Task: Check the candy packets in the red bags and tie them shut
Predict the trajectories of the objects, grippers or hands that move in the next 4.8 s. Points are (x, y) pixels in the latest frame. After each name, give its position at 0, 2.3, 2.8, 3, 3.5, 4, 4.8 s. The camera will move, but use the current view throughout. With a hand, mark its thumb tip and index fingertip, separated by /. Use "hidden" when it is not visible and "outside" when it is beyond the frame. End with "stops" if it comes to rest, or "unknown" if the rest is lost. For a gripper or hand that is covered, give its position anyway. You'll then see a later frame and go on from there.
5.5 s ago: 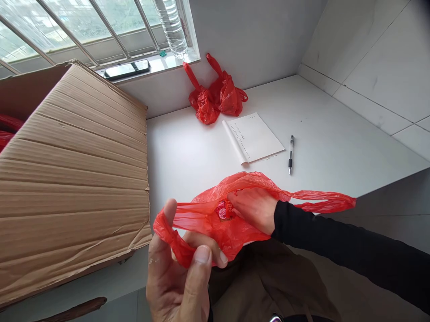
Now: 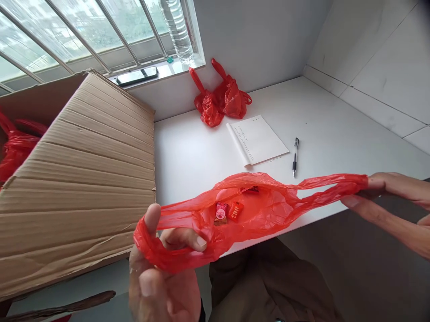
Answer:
red plastic bag: (242, 215) (209, 158) (197, 148) (207, 170) (221, 202) (222, 203) (217, 194)
small red and pink candy packets: (228, 212) hidden (185, 151) (205, 178) (225, 206) (220, 210) (219, 200)

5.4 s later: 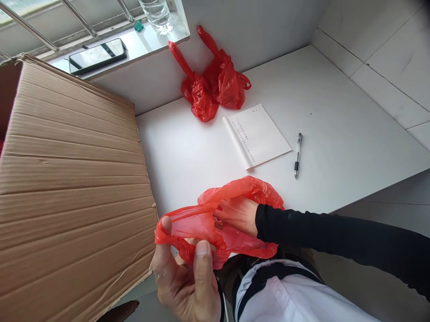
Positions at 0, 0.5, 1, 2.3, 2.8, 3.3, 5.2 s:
red plastic bag: (225, 222) (226, 221) (224, 221) (241, 218) (258, 227) (245, 218) (155, 192)
small red and pink candy packets: (220, 218) (222, 211) (220, 216) (221, 228) hidden hidden hidden
left hand: (204, 235)/(162, 228) (199, 234)/(153, 223) (197, 234)/(152, 224) (184, 258)/(123, 272) (151, 311)/(117, 251) (239, 225)/(243, 233) unknown

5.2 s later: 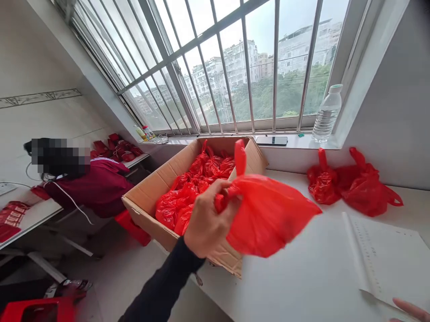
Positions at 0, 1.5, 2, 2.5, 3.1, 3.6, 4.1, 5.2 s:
red plastic bag: (267, 213) (190, 170) stops
red plastic bag: (323, 184) (323, 184) (318, 177) (309, 244) (330, 309) (326, 311) (340, 316) outside

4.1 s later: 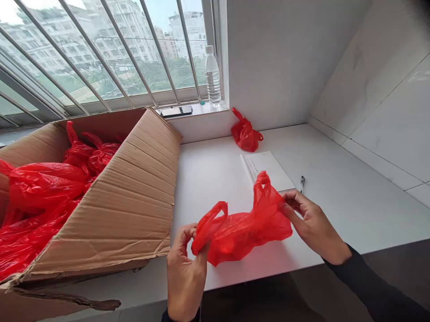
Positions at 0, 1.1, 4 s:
red plastic bag: (242, 231) (232, 244) hidden
left hand: (207, 232)/(204, 241) (212, 242)/(200, 254) unknown
right hand: (279, 201)/(277, 204) (270, 239)/(249, 214) unknown

